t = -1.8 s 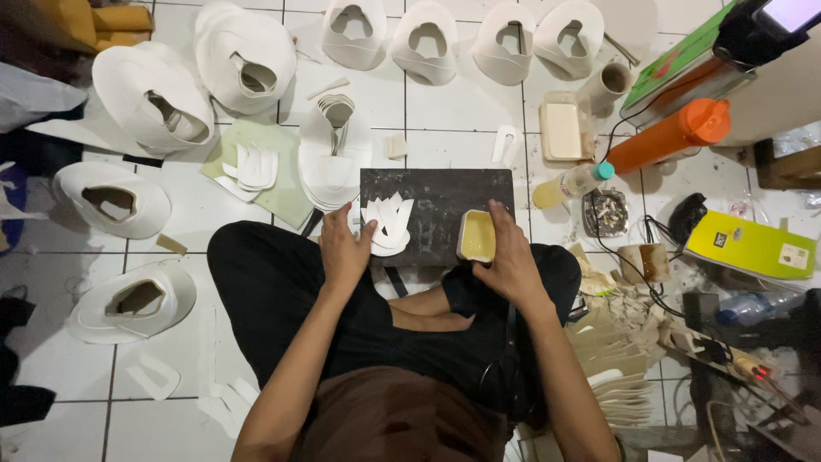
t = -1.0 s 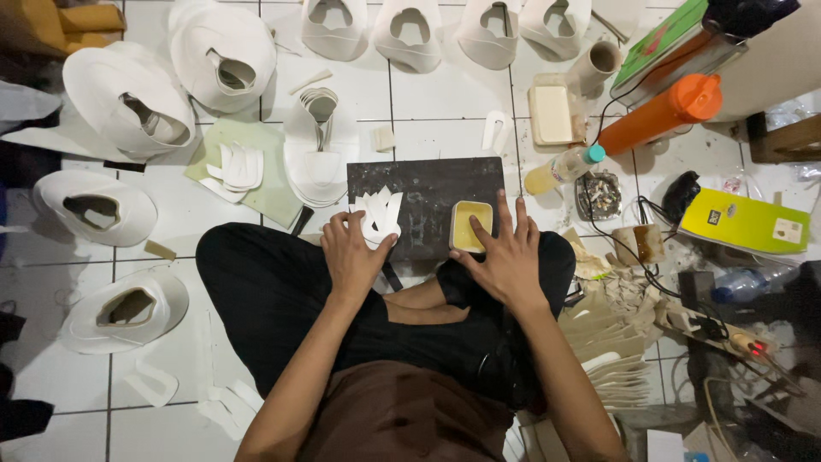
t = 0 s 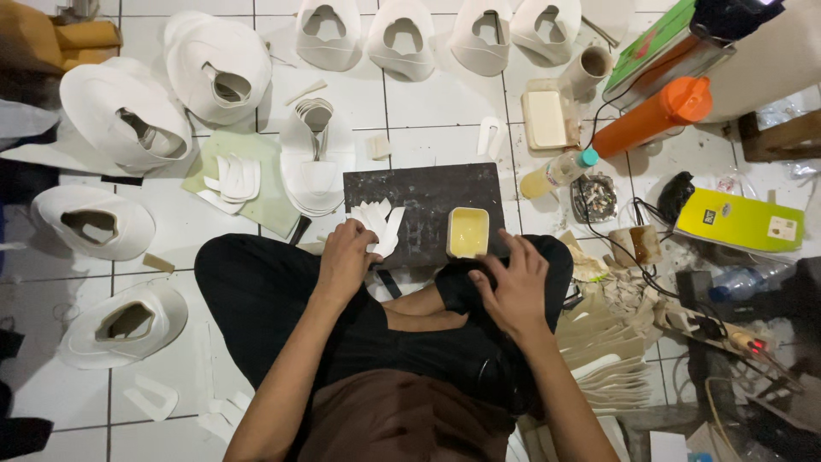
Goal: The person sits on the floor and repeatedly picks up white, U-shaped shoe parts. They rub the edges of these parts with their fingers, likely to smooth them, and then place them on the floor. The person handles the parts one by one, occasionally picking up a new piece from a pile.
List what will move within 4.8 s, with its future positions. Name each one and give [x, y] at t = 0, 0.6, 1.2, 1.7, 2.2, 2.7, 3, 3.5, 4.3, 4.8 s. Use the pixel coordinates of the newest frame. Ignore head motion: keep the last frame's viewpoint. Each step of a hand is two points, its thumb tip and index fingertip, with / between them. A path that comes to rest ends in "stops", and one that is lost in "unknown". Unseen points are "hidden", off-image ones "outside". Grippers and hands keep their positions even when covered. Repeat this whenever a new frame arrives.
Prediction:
white U-shaped shoe part: [380, 227] [373, 198] [373, 218] [317, 204] [393, 291] [411, 299] [424, 328] [431, 347] [429, 329] [431, 312]
left hand: [381, 257]/[375, 244] [348, 196]/[348, 198] [357, 212]/[358, 217] [329, 237]/[319, 220] [379, 277]/[377, 257] [415, 287]/[415, 280] [432, 305]/[433, 310] [439, 323]/[445, 316] [431, 302]/[431, 303] [443, 316]/[440, 311]
right hand: [471, 272]/[480, 259] [470, 272]/[478, 258] [398, 214]/[434, 161] [398, 213]/[449, 164] [420, 296]/[506, 223] [441, 321]/[532, 292] [482, 338]/[466, 308] [481, 336]/[458, 309] [497, 341]/[455, 322] [461, 331]/[473, 292]

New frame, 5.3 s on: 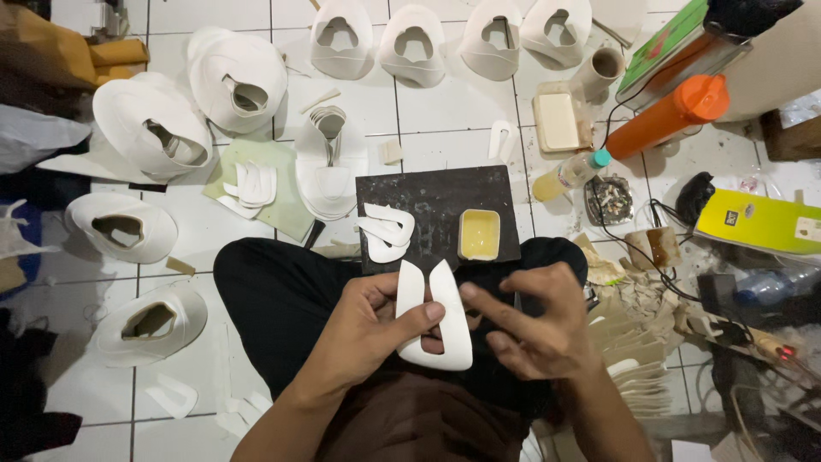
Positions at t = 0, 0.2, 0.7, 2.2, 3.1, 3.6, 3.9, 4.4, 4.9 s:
white U-shaped shoe part: [434, 318] [444, 318] [431, 301] [425, 301] [420, 289] [425, 286] [414, 273] [451, 261] [430, 294]
left hand: [445, 311]/[450, 301] [452, 310]/[456, 300] [432, 287]/[434, 285] [441, 303]/[446, 290] [435, 289]/[429, 271] [442, 289]/[438, 269] [428, 271]/[423, 255] [396, 281]/[395, 238] [434, 296]/[442, 276]
right hand: [492, 335]/[471, 291] [492, 321]/[462, 279] [514, 359]/[480, 324] [500, 331]/[466, 310] [512, 313]/[503, 295] [480, 308]/[465, 279] [481, 321]/[449, 313] [472, 288]/[562, 237] [468, 278]/[523, 206]

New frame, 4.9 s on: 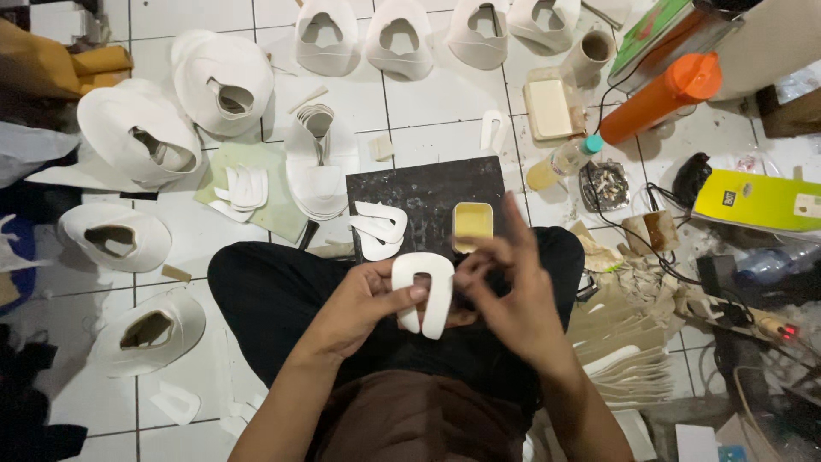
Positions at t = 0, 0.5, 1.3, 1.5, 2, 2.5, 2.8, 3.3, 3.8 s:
white U-shaped shoe part: [422, 293] [393, 288] [418, 322] [430, 340] [436, 346] [429, 318] [424, 307] [424, 292] [410, 292]
left hand: [425, 294]/[434, 273] [409, 277]/[405, 277] [438, 319]/[432, 319] [448, 343]/[449, 335] [450, 346]/[459, 346] [443, 306]/[445, 299] [433, 291]/[435, 285] [444, 305]/[435, 289] [426, 295]/[416, 289]
right hand: [459, 275]/[511, 199] [451, 246]/[471, 227] [499, 307]/[480, 295] [491, 344]/[454, 326] [485, 332]/[450, 314] [504, 330]/[460, 305] [488, 322]/[454, 290] [455, 322]/[474, 275] [467, 341]/[444, 303]

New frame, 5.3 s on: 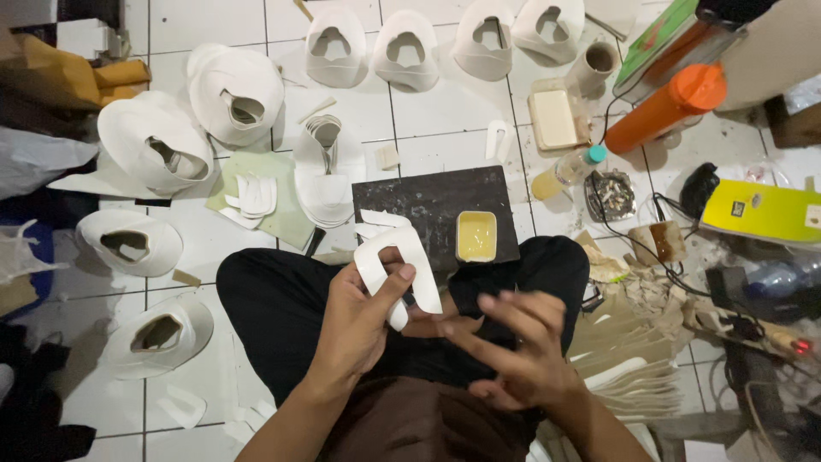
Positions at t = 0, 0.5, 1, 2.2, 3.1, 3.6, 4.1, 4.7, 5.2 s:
white U-shaped shoe part: [396, 271] [355, 159] [380, 145] [385, 103] [367, 120] [387, 98] [381, 120] [389, 125] [389, 125]
left hand: [408, 268]/[409, 255] [365, 158]/[355, 151] [384, 120]/[350, 114] [373, 96]/[364, 94] [353, 121]/[350, 107] [384, 96]/[381, 90] [364, 123]/[361, 120] [365, 125]/[368, 99] [407, 145]/[406, 167]
right hand: [477, 397]/[452, 334] [555, 309]/[542, 269] [567, 273]/[572, 253] [549, 267]/[554, 249] [540, 263]/[543, 245] [544, 268]/[548, 250] [540, 266]/[542, 250] [546, 265]/[548, 249] [520, 253]/[518, 228]

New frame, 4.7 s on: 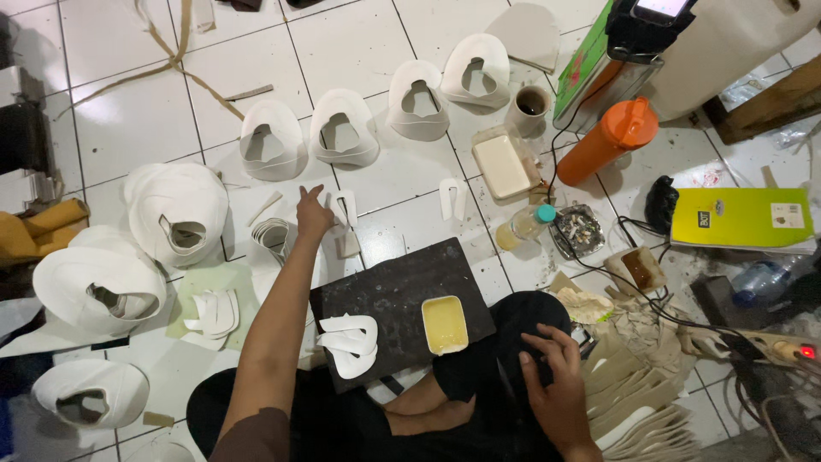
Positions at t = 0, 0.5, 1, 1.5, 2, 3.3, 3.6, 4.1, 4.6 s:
small yellow glue tub: [444, 325] [444, 325] [446, 330] [445, 328] [447, 332] [433, 359] stops
white U-shaped shoe part: [350, 335] [350, 335] [350, 335] [350, 335] [350, 335] [328, 340] [282, 356] [369, 431] outside
left hand: [322, 212]/[321, 185] [356, 256]/[362, 274] [468, 365]/[424, 296] [464, 355]/[426, 298] [463, 357]/[427, 297] [321, 347]/[319, 341] [298, 381]/[298, 374] outside/[395, 418] outside
right hand: [527, 355]/[525, 336] [500, 335]/[492, 306] [479, 335]/[464, 297] [473, 335]/[457, 311] [487, 382]/[464, 356] [445, 369]/[455, 359] [451, 373]/[461, 363] [394, 454]/[419, 356] outside/[427, 439]

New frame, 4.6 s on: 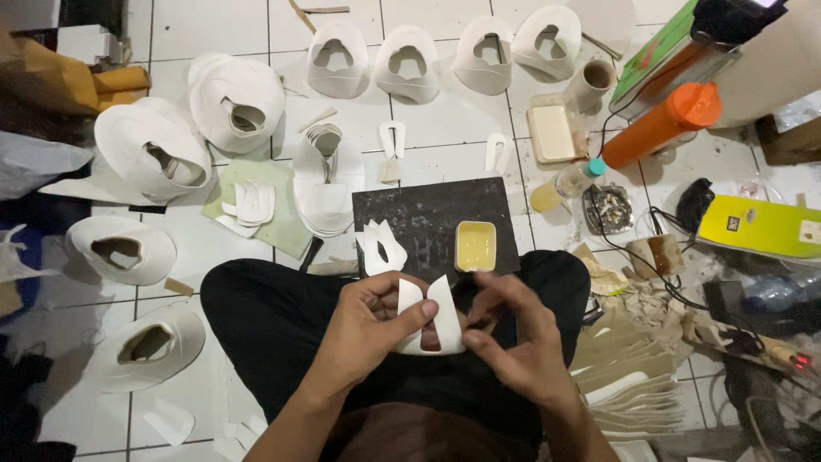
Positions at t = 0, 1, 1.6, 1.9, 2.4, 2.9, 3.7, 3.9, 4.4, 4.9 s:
white U-shaped shoe part: [428, 317] [442, 335] [440, 312] [433, 315] [437, 326] [420, 302] [433, 310] [447, 342] [398, 277] [403, 276]
left hand: [435, 307]/[432, 299] [445, 314]/[448, 310] [452, 323]/[453, 318] [441, 309]/[441, 315] [448, 325]/[444, 331] [430, 293]/[429, 298] [445, 313]/[437, 309] [464, 347]/[464, 303] [391, 271]/[402, 269] [413, 285]/[410, 274]
right hand: [465, 330]/[479, 275] [498, 336]/[464, 314] [473, 335]/[487, 298] [479, 354]/[457, 311] [496, 343]/[470, 312] [499, 355]/[468, 340] [516, 374]/[489, 333] [512, 335]/[482, 299] [480, 271]/[488, 240] [478, 263]/[478, 255]

